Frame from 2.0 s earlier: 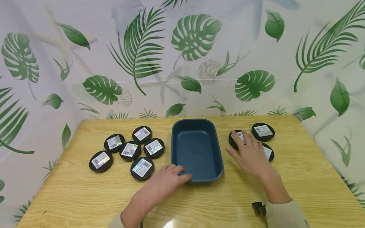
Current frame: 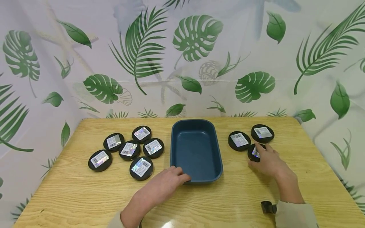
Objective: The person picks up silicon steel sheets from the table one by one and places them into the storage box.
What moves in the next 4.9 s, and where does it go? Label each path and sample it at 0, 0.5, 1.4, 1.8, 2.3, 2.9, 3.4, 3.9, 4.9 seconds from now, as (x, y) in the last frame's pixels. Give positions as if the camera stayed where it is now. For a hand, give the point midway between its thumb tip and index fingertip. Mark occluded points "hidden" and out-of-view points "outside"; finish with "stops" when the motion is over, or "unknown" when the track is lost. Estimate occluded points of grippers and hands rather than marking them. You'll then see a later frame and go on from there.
black round sheet with label: (258, 153) (258, 153) (258, 152) (258, 153) (257, 154) (256, 154) (257, 152) (257, 148) (253, 141)
right hand: (252, 149) (252, 149) (253, 149) (253, 149) (253, 150) (252, 150) (252, 149) (253, 146) (249, 138)

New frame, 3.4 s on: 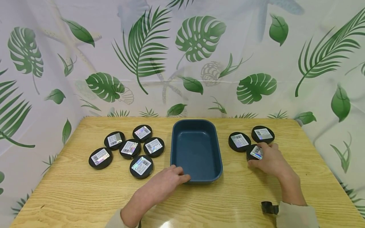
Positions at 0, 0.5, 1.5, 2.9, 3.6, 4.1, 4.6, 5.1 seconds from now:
black round sheet with label: (257, 153) (257, 149) (254, 141) (238, 140) (228, 143) (221, 145) (213, 149) (203, 157)
right hand: (253, 150) (253, 147) (250, 139) (236, 139) (227, 142) (220, 145) (213, 149) (204, 156)

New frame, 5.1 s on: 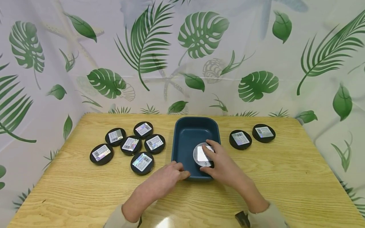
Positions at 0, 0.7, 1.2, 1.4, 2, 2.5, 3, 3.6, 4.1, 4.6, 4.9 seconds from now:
black round sheet with label: (204, 155) (197, 158) (196, 158) (194, 159) (193, 163) stops
right hand: (205, 154) (199, 156) (197, 156) (196, 158) (196, 161) stops

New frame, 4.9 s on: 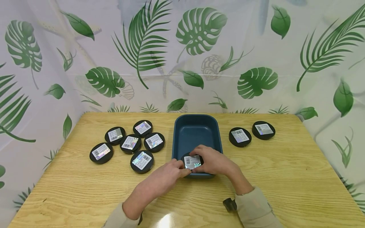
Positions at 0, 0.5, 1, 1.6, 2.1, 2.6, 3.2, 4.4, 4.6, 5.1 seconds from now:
right hand: (196, 160) (196, 159) (194, 159) (194, 158) (195, 157) (195, 156) (196, 154) (202, 142) (205, 138) (220, 128)

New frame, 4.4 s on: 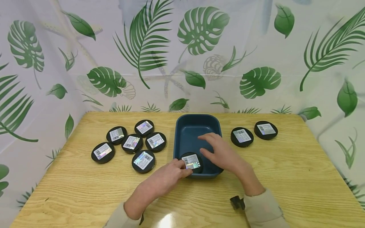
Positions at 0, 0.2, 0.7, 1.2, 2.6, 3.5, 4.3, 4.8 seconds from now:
right hand: (203, 142) (206, 139) (221, 129) (234, 127) (231, 134) (236, 134) (240, 135) (242, 133)

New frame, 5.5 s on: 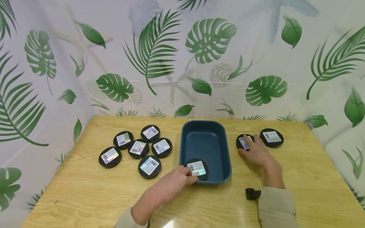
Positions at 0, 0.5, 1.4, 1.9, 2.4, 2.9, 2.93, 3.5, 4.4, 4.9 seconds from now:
black round sheet with label: (246, 142) (246, 142) (246, 142) (245, 144) (245, 145) (245, 147) (246, 147) (246, 150) (246, 152) (245, 153)
right hand: (243, 139) (242, 139) (241, 141) (241, 143) (241, 144) (241, 145) (241, 145) (242, 148) stops

